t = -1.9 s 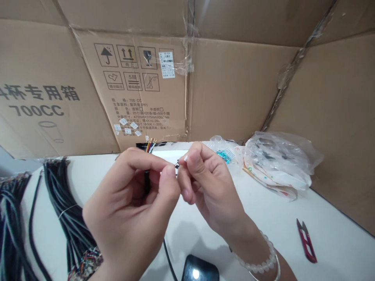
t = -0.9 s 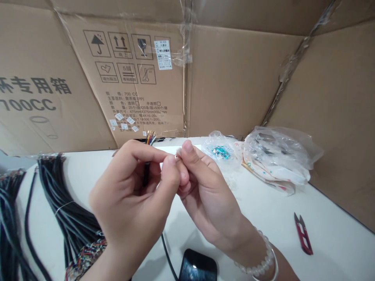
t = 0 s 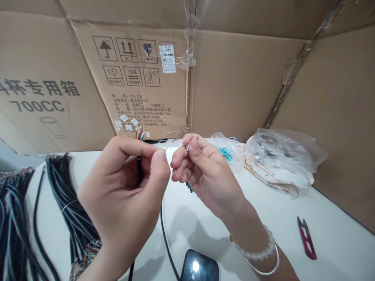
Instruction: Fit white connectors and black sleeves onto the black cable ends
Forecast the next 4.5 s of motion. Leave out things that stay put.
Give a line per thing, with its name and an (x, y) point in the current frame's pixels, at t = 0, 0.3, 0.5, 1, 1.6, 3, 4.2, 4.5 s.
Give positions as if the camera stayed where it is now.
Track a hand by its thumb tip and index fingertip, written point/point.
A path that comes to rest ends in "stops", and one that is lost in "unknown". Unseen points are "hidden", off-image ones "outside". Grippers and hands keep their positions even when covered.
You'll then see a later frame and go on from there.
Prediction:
black cable with colored wire ends: (140, 169) (139, 170) (139, 171) (143, 173) (144, 174) (147, 177) (148, 178) (152, 153)
small white connector: (187, 147) (187, 147) (182, 152) (184, 146) (180, 152) (185, 159) (189, 159) (193, 160)
left hand: (162, 152)/(160, 162) (161, 150)/(161, 162) (163, 153)/(161, 164) (168, 155)/(165, 167) (169, 157)/(165, 171) (178, 163)/(178, 177) (176, 165)/(176, 170) (171, 163)/(185, 168)
right hand: (188, 133)/(186, 147) (184, 139)/(190, 148) (182, 146)/(187, 149) (184, 149)/(190, 144) (181, 152)/(189, 158) (182, 158)/(200, 166) (185, 164)/(202, 170) (185, 179)/(205, 169)

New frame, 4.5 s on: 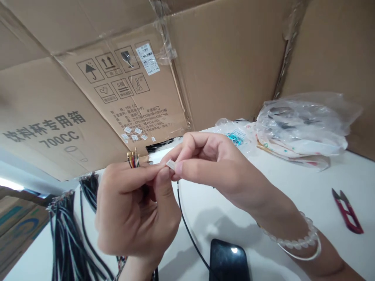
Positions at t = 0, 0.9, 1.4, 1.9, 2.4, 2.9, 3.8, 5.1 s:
small white connector: (171, 165) (180, 166) (175, 166) (171, 161) (171, 157) (178, 154) (176, 156) (175, 157)
right hand: (165, 187)/(187, 171) (179, 174)/(199, 171) (176, 178)/(184, 168) (167, 181)/(181, 164) (168, 181)/(179, 160) (169, 173)/(181, 157) (168, 170)/(182, 156) (171, 168)/(183, 160)

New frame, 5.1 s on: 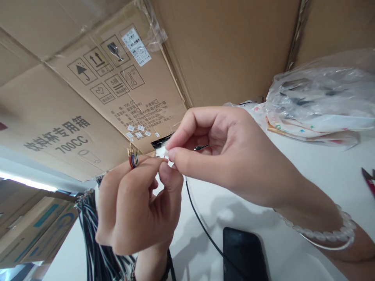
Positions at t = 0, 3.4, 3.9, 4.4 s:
black cable with colored wire ends: (134, 165) hidden hidden (126, 180)
small white connector: (166, 155) (159, 169) stops
right hand: (163, 167)/(175, 156) (153, 182)/(163, 175) (159, 181)/(165, 177) (154, 182)/(158, 178)

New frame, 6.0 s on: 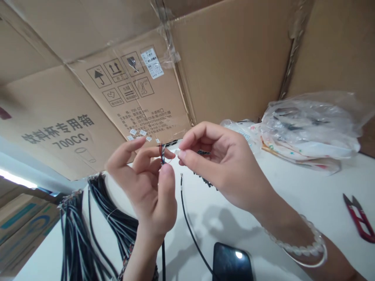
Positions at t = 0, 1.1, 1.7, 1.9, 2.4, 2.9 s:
black cable with colored wire ends: (162, 162) (172, 186) (181, 184) (180, 186) (177, 185) (177, 191)
small white connector: (178, 153) (181, 144) (181, 145) (179, 147) (161, 143) (158, 147)
left hand: (169, 163)/(153, 147) (181, 157)/(172, 154) (187, 160)/(186, 166) (190, 166)/(187, 170) (179, 160)/(176, 168) (181, 164)/(179, 173)
right hand: (179, 156)/(183, 154) (184, 145)/(184, 145) (187, 146)/(183, 148) (185, 148)/(181, 150) (181, 145)/(175, 147) (172, 155)/(173, 152)

